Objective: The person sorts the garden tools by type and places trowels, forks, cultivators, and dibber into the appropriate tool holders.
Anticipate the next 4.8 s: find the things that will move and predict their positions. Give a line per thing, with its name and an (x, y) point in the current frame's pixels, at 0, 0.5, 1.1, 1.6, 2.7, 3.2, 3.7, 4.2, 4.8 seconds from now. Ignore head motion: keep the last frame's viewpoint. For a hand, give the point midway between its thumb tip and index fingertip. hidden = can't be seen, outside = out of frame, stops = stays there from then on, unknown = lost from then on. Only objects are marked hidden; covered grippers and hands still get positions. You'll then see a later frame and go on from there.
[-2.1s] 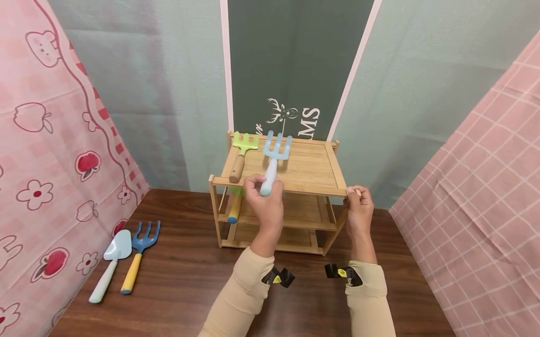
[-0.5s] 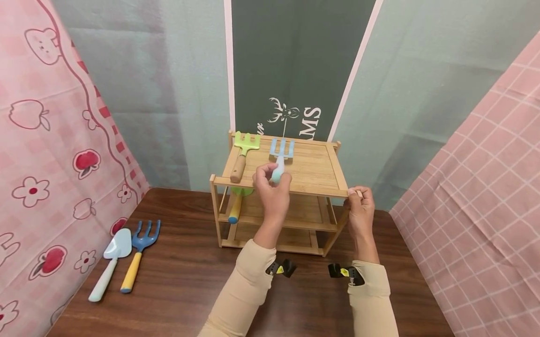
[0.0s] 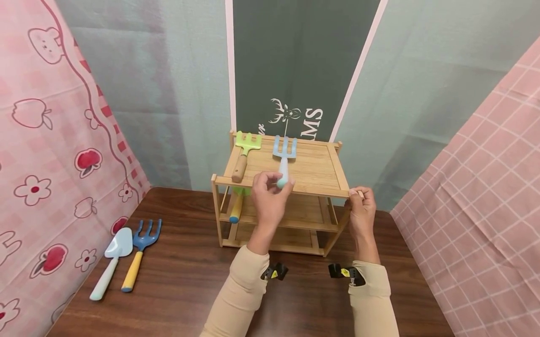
left hand: (293, 179) (294, 184) (297, 188) (299, 202) (283, 234) (272, 242) (260, 250) (243, 251) (218, 250)

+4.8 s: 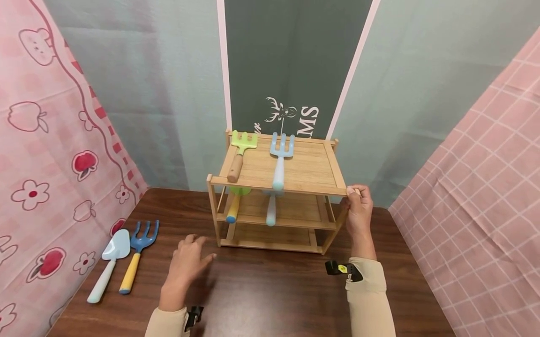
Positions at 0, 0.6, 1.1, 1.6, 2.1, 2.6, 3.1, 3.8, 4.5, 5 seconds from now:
left hand: (215, 250) (202, 254) (186, 259) (172, 263) (158, 266) (146, 268) (138, 270) (132, 277) (130, 278) (125, 269)

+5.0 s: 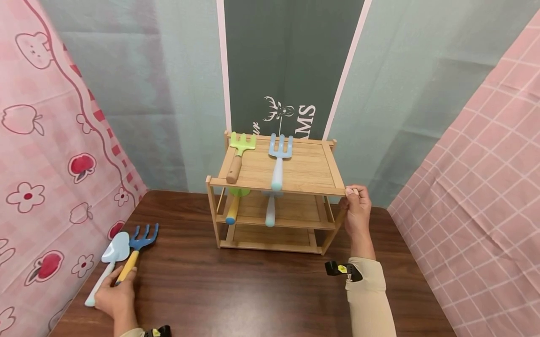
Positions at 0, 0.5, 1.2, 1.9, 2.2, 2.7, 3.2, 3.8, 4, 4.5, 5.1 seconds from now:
dark blue cultivator with yellow handle: (136, 252) (137, 251) (141, 247) (145, 238) (143, 235) (140, 232) (148, 226) (155, 218) (159, 215) (169, 207) (186, 199)
left hand: (124, 272) (128, 269) (134, 269) (140, 263) (138, 262) (133, 261) (139, 256) (145, 247) (149, 244) (160, 238) (178, 229)

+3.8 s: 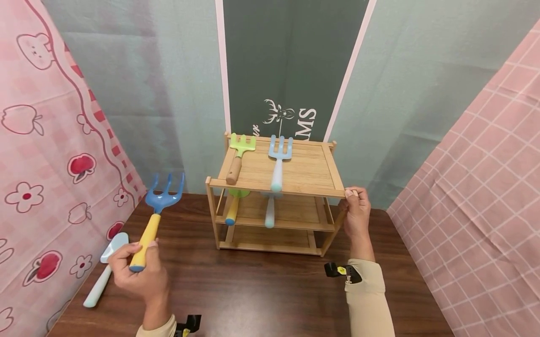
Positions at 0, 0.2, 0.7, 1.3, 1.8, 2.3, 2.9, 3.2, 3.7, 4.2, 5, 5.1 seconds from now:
dark blue cultivator with yellow handle: (155, 218) (160, 215) (169, 208) (187, 199) (208, 192) (230, 185) (247, 180) (256, 177) (275, 179) (293, 177) (310, 172) (309, 171)
left hand: (145, 247) (148, 244) (160, 238) (178, 230) (200, 225) (225, 215) (243, 207) (254, 204) (274, 205) (295, 199) (319, 185) (320, 182)

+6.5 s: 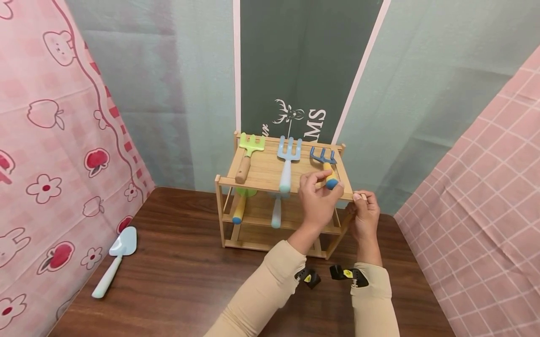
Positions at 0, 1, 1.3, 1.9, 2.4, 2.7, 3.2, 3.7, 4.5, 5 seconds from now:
left hand: (346, 179) (347, 193) (346, 193) (345, 205) (336, 224) (328, 235) (311, 244) (296, 252) (268, 260) (249, 257)

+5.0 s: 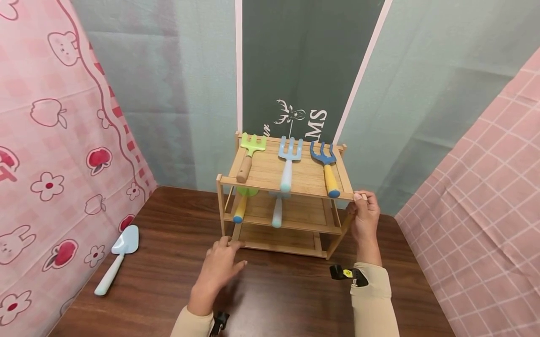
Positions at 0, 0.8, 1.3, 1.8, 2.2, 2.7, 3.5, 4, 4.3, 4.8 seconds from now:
left hand: (250, 256) (222, 259) (206, 259) (190, 261) (178, 262) (156, 270) (138, 271) (126, 276) (119, 276) (112, 280)

